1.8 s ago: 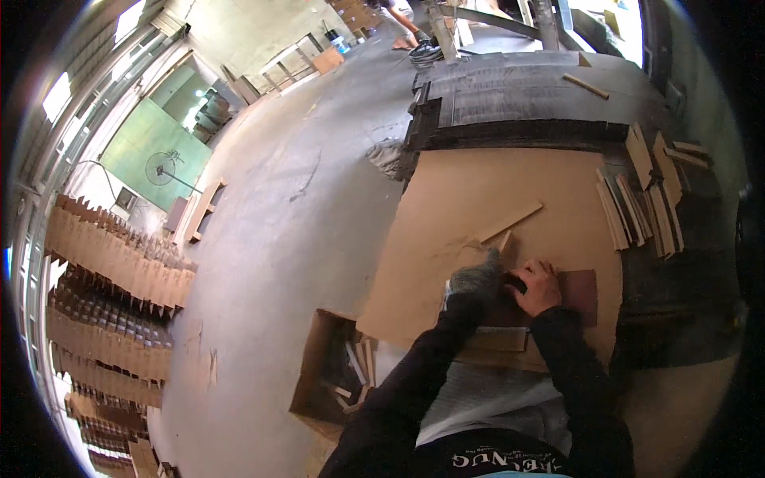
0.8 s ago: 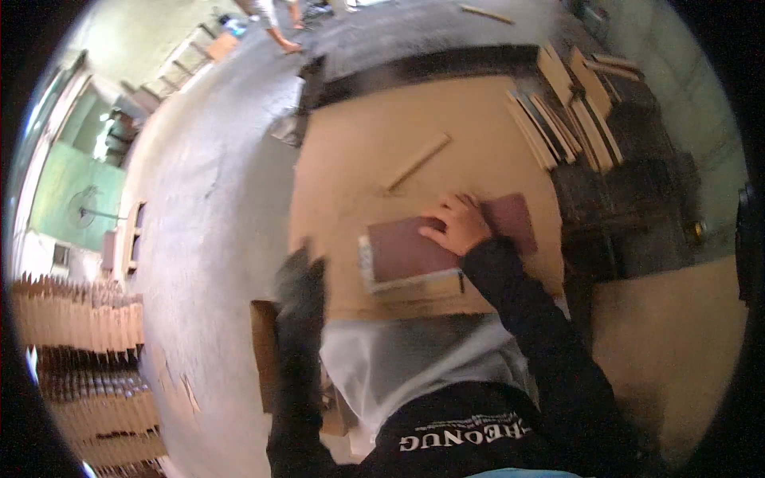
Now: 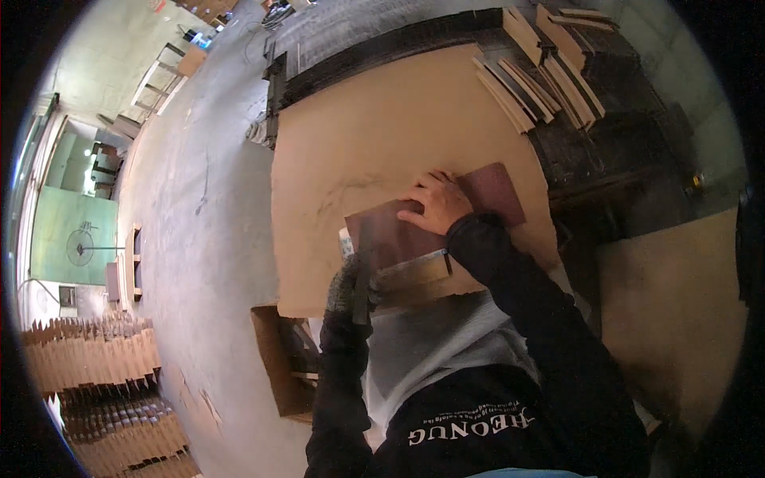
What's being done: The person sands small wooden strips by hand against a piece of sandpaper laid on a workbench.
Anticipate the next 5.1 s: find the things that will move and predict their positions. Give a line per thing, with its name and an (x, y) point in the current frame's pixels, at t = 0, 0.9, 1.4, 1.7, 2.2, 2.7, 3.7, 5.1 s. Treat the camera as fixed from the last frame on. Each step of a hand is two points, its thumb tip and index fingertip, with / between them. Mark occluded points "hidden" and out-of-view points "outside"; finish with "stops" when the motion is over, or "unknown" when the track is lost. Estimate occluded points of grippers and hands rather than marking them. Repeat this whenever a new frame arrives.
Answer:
small wooden strip: (362, 284) (380, 214) (379, 246) (338, 241) (351, 241) (375, 185) (376, 187) hidden
left hand: (355, 263)/(370, 251) (377, 249)/(366, 214) (376, 266)/(368, 251) (351, 266)/(345, 258) (356, 266)/(344, 256) (374, 236)/(362, 202) (376, 252)/(372, 219) (513, 130)/(511, 108)
right hand: (405, 215)/(408, 198) (396, 225)/(399, 209) (400, 220)/(402, 202) (401, 218)/(402, 202) (401, 221)/(404, 205) (399, 222)/(401, 205) (403, 223)/(401, 207) (394, 222)/(392, 204)

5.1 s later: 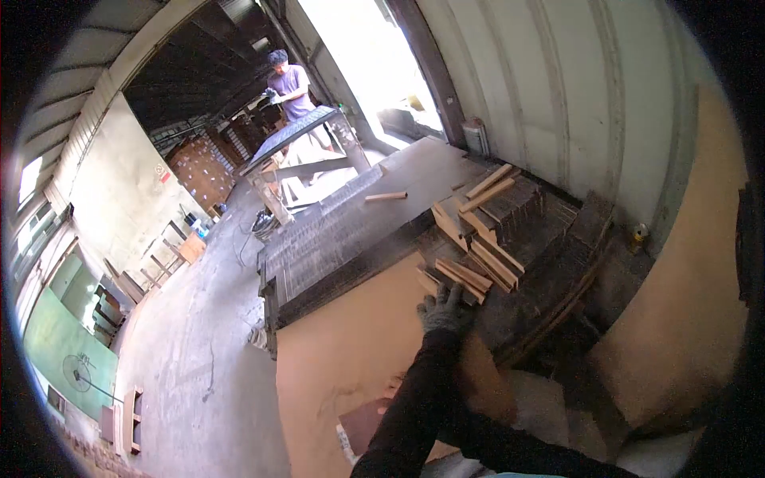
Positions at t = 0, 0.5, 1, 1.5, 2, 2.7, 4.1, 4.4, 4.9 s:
small wooden strip: (429, 284) (364, 322) (358, 385) (374, 377) (366, 384) (370, 397) (368, 391) (364, 431) outside
left hand: (458, 303)/(451, 286) (370, 333)/(358, 313) (350, 397)/(349, 393) (367, 417)/(358, 393) (367, 426)/(359, 407) (361, 419)/(349, 404) (366, 425)/(355, 408) (368, 460)/(357, 440) outside
right hand: (380, 402)/(376, 389) (379, 404)/(376, 394) (382, 403)/(384, 388) (393, 400)/(392, 388) (395, 403)/(396, 391) (393, 403)/(394, 388) (398, 400)/(400, 387) (396, 405)/(397, 393) (392, 404)/(392, 391)

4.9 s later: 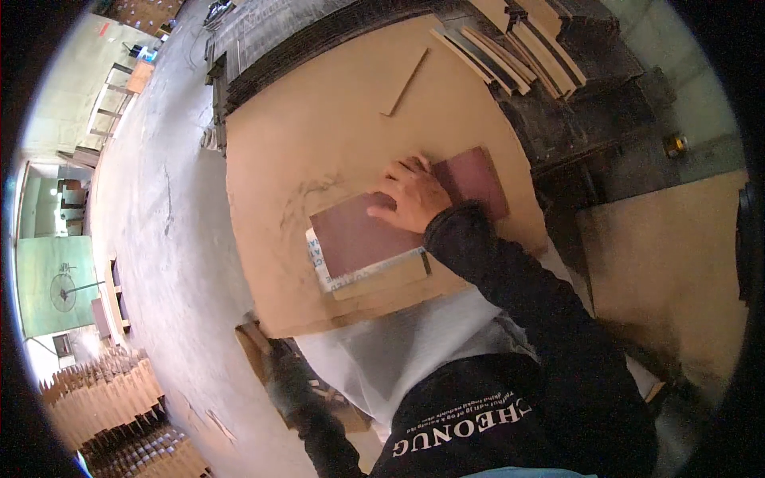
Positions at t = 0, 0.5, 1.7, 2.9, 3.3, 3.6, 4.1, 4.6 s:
small wooden strip: (408, 82) (408, 82) (332, 256) (348, 231) (333, 186) (348, 255) (216, 329) hidden
left hand: (297, 350)/(283, 344) (362, 141)/(346, 124) (332, 292)/(316, 268) (346, 260)/(336, 253) (335, 258)/(331, 226) (348, 296)/(338, 261) (255, 328)/(245, 321) (276, 364)/(261, 357)
right hand: (375, 209)/(376, 191) (377, 207)/(380, 191) (376, 207)/(381, 188) (378, 204)/(378, 188) (368, 211)/(369, 194) (376, 212)/(377, 197) (388, 197)/(388, 180) (397, 190)/(395, 175)

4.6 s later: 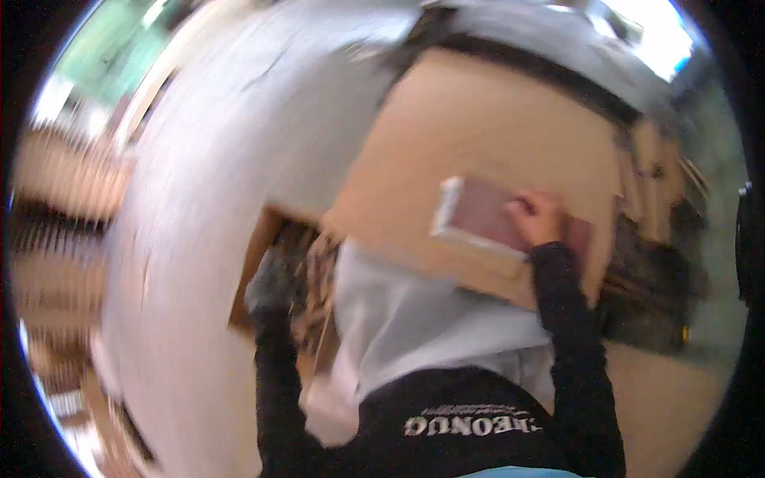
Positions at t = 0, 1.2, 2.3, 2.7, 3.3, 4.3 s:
bunch of wooden strips: (626, 185) (603, 152) (593, 156) stops
small wooden strip: hidden hidden (436, 98) (375, 80) (468, 192) (487, 184)
left hand: (285, 270)/(273, 254) (600, 175)/(592, 165) (437, 105)/(438, 116) (381, 82)/(388, 88) (454, 219)/(455, 188) (453, 210)/(461, 190)
right hand: (510, 207)/(514, 196) (599, 168)/(606, 168) (494, 220)/(493, 195) (389, 288)/(391, 273) (511, 202)/(519, 192) (504, 204)/(511, 191)

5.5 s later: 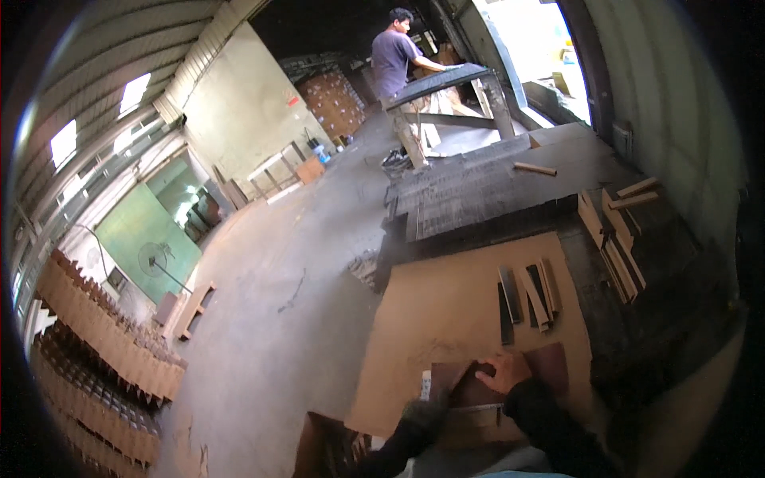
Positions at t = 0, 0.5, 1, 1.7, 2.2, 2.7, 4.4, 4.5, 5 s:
small wooden strip: (460, 381) (465, 384) (370, 418) hidden hidden hidden hidden hidden hidden
small wooden strip: (509, 294) (509, 294) (509, 294) (514, 286) (505, 290) (449, 377) (466, 378) (446, 386) (449, 397)
left hand: (444, 405)/(443, 387) (446, 401)/(445, 384) (383, 444)/(374, 433) (538, 318)/(525, 296) (503, 319)/(497, 291) (432, 402)/(428, 389) (448, 404)/(440, 398) (437, 413)/(432, 402) (437, 427)/(435, 398)

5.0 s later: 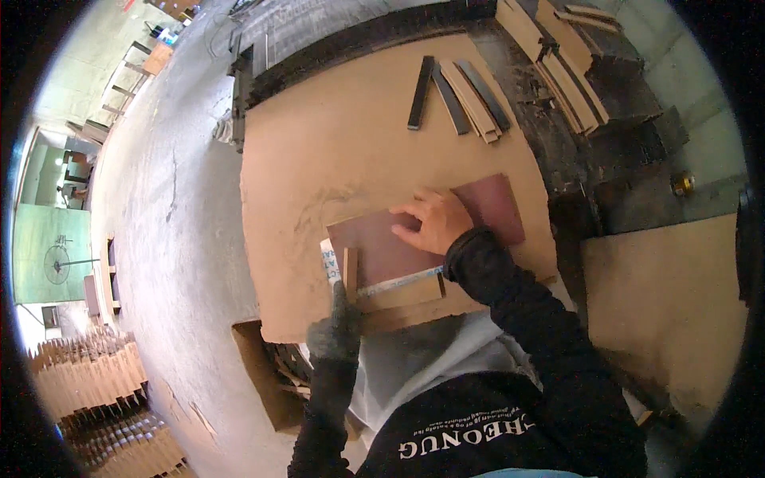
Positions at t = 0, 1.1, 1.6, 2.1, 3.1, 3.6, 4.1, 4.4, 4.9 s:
dark-faced wooden strip: (420, 92) (420, 92) (356, 148) (339, 193) (366, 188) (353, 223) (334, 201) (338, 259) (245, 211)
left hand: (352, 308)/(335, 273) (351, 155)/(329, 132) (363, 171)/(351, 163) (353, 221)/(343, 205) (365, 223)/(354, 196) (356, 236)/(349, 221) (352, 237)/(336, 213) (358, 281)/(344, 258) (296, 240)/(277, 229)
right hand: (395, 227)/(395, 211) (374, 214)/(372, 193) (387, 208)/(390, 191) (385, 212)/(388, 195) (393, 214)/(393, 196) (390, 210)/(391, 192) (391, 212)/(393, 196) (390, 217)/(392, 201) (394, 206)/(397, 187)

